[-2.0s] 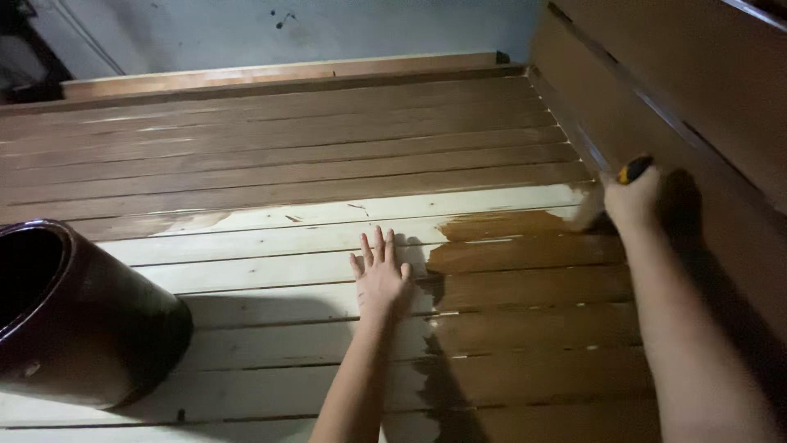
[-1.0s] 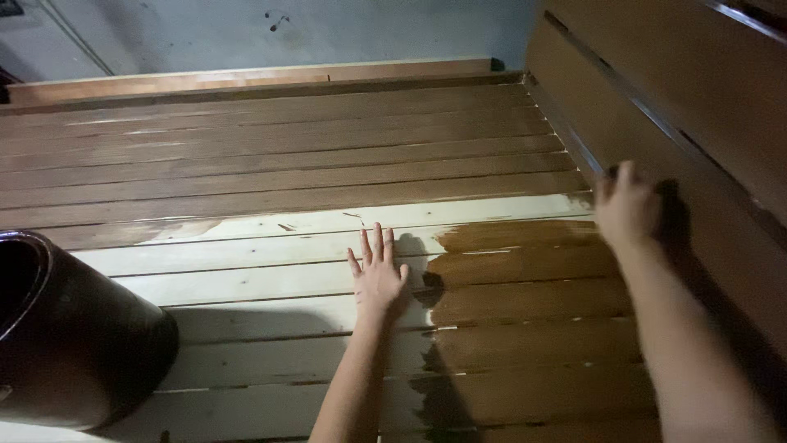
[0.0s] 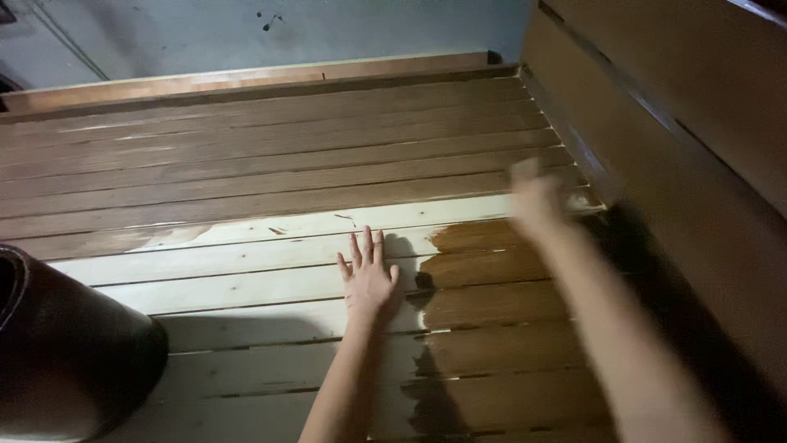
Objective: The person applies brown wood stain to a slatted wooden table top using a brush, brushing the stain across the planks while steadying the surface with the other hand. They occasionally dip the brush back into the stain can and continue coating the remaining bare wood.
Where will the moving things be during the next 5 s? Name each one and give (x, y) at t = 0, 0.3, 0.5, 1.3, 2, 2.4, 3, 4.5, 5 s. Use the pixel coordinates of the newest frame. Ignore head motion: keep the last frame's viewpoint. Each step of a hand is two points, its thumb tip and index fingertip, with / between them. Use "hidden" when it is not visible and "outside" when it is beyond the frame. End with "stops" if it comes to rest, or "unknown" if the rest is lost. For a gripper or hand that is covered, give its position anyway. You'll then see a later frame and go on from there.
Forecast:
paintbrush with black and yellow handle: (541, 197) (467, 208) (542, 197) (425, 205) (498, 192) (524, 191) (531, 204) (576, 188) (625, 181)
right hand: (529, 173)/(532, 181) (464, 204)/(466, 206) (532, 196)/(537, 192) (432, 203)/(433, 196) (481, 186)/(490, 160) (526, 166)/(555, 153) (526, 209)/(533, 194) (582, 166)/(602, 161) (616, 160)/(626, 163)

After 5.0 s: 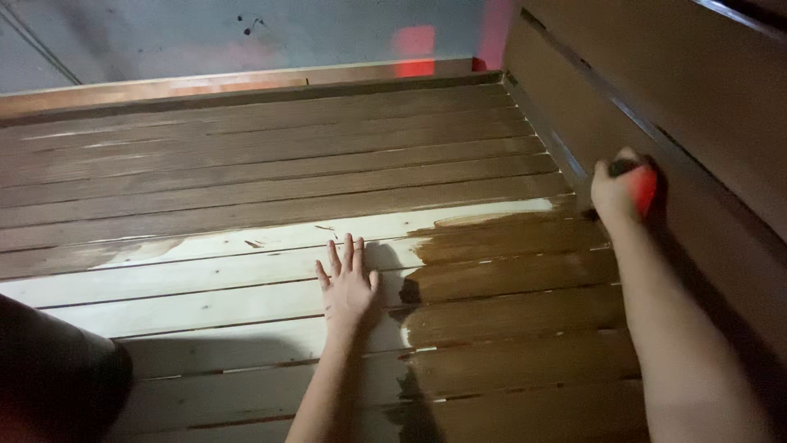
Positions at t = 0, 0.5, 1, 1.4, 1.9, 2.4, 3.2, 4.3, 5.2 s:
paintbrush with black and yellow handle: (609, 187) (594, 196) (453, 222) (544, 196) (502, 196) (431, 208) (544, 180) (418, 208) (484, 178)
right hand: (600, 166)/(610, 169) (589, 179)/(606, 176) (452, 212)/(454, 214) (534, 192)/(538, 184) (514, 178)/(518, 177) (434, 208)/(432, 204) (538, 162)/(552, 164) (419, 203)/(430, 202) (489, 159)/(502, 155)

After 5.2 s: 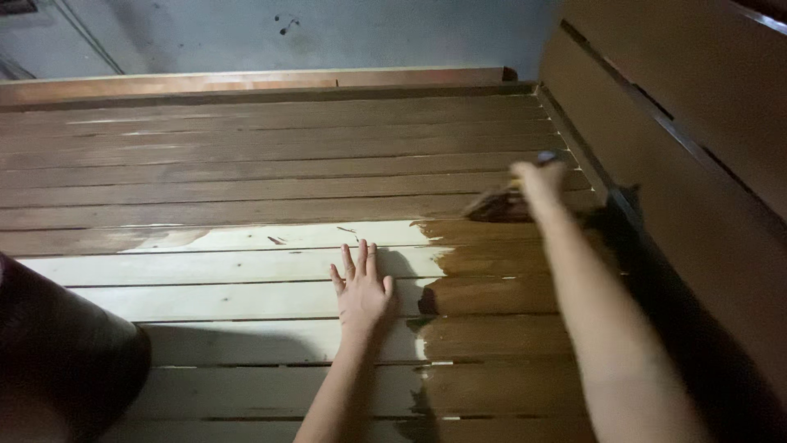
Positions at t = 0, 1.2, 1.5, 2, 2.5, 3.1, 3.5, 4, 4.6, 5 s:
paintbrush with black and yellow handle: (509, 191) (604, 183) (478, 182) (523, 195) (481, 188) (645, 216) (421, 242) (582, 206) (580, 217) (568, 204)
left hand: (387, 278)/(367, 244) (383, 276)/(361, 245) (387, 277)/(364, 245) (386, 276)/(364, 244) (385, 277)/(363, 245) (379, 273)/(356, 241) (371, 270)/(348, 238) stops
right hand: (515, 172)/(529, 169) (593, 172)/(613, 161) (477, 192)/(489, 171) (534, 178)/(549, 176) (481, 194)/(494, 173) (614, 213)/(635, 204) (425, 237)/(437, 239) (566, 214)/(578, 199) (576, 195)/(590, 196) (555, 218)/(587, 208)

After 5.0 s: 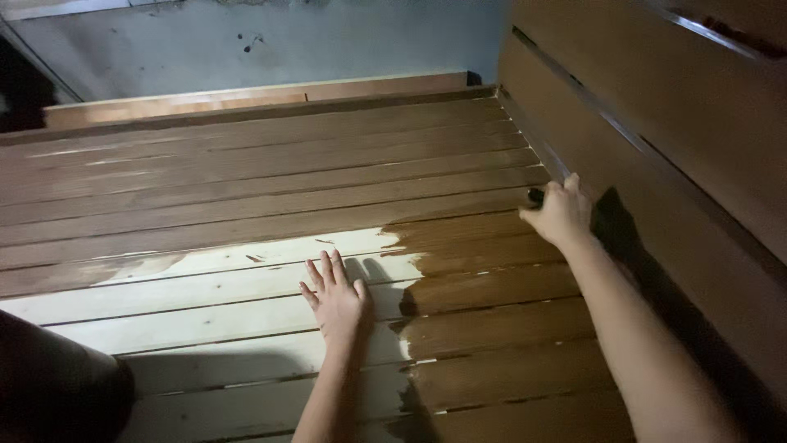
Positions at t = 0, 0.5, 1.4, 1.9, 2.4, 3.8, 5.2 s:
paintbrush with black and yellow handle: (537, 198) (438, 227) (506, 219) (474, 234) (476, 239) (491, 218) (491, 246)
left hand: (356, 281)/(330, 251) (357, 281)/(334, 252) (354, 280)/(332, 252) (353, 300)/(329, 279) stops
right hand: (527, 212)/(555, 200) (437, 229)/(451, 220) (515, 218)/(512, 213) (482, 213)/(491, 216) (474, 245)/(479, 233) (478, 231)/(483, 207) (483, 255)/(492, 236)

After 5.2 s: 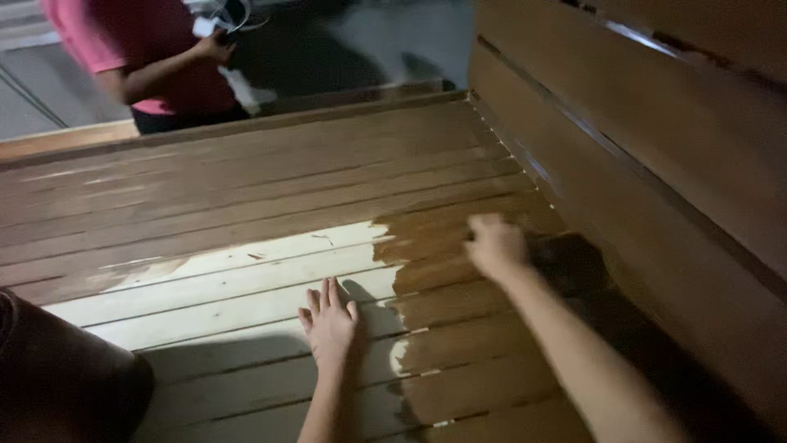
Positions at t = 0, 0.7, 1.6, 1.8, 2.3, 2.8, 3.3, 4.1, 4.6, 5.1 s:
paintbrush with black and yellow handle: (475, 236) (562, 194) (548, 216) (466, 233) (466, 231) (471, 230) (432, 226) (416, 243) (504, 236) (476, 253)
left hand: (350, 302)/(328, 277) (346, 306)/(325, 282) (353, 304)/(328, 282) (351, 322)/(329, 296) (348, 318)/(324, 291) (346, 318)/(323, 290) (339, 320)/(316, 293) (341, 317)/(319, 290) (352, 307)/(326, 285) (348, 337)/(323, 309)
right hand: (468, 245)/(474, 227) (554, 181)/(565, 188) (538, 222)/(545, 217) (457, 236)/(465, 218) (469, 223)/(475, 220) (481, 230)/(477, 232) (432, 212)/(438, 203) (420, 239)/(420, 237) (510, 222)/(518, 218) (476, 253)/(476, 256)

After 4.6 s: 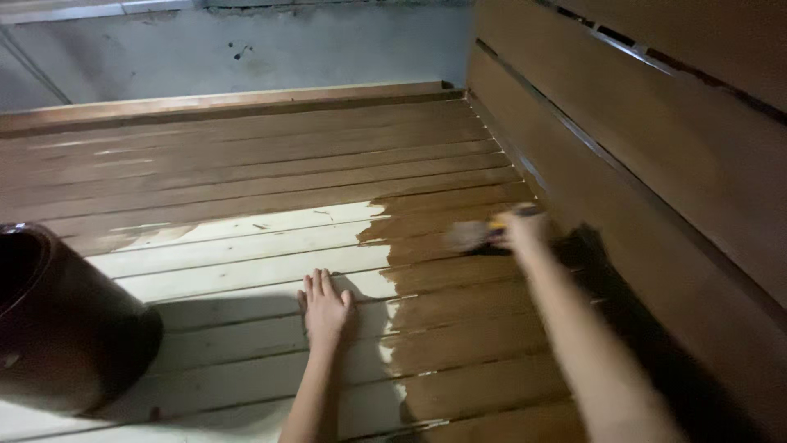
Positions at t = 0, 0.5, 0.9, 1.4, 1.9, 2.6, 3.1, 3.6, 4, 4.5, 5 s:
paintbrush with black and yellow handle: (492, 228) (465, 242) (388, 243) (524, 232) (397, 269) (422, 270) (500, 250) (432, 279) (425, 281) (528, 257) (387, 299)
left hand: (345, 289)/(321, 266) (340, 317)/(317, 289) (331, 319)/(310, 289) (334, 315)/(314, 286) (319, 306)/(303, 279) (326, 317)/(310, 287) (321, 317)/(304, 290) (312, 310)/(298, 284) (318, 317)/(297, 299) (328, 329)/(309, 303) (310, 323)/(298, 300)
right hand: (498, 215)/(505, 211) (465, 243)/(465, 245) (395, 232)/(396, 232) (526, 241)/(524, 229) (400, 256)/(406, 254) (423, 270)/(423, 267) (509, 233)/(517, 228) (442, 280)/(436, 274) (431, 265)/(437, 264) (538, 272)/(532, 258) (386, 288)/(390, 287)

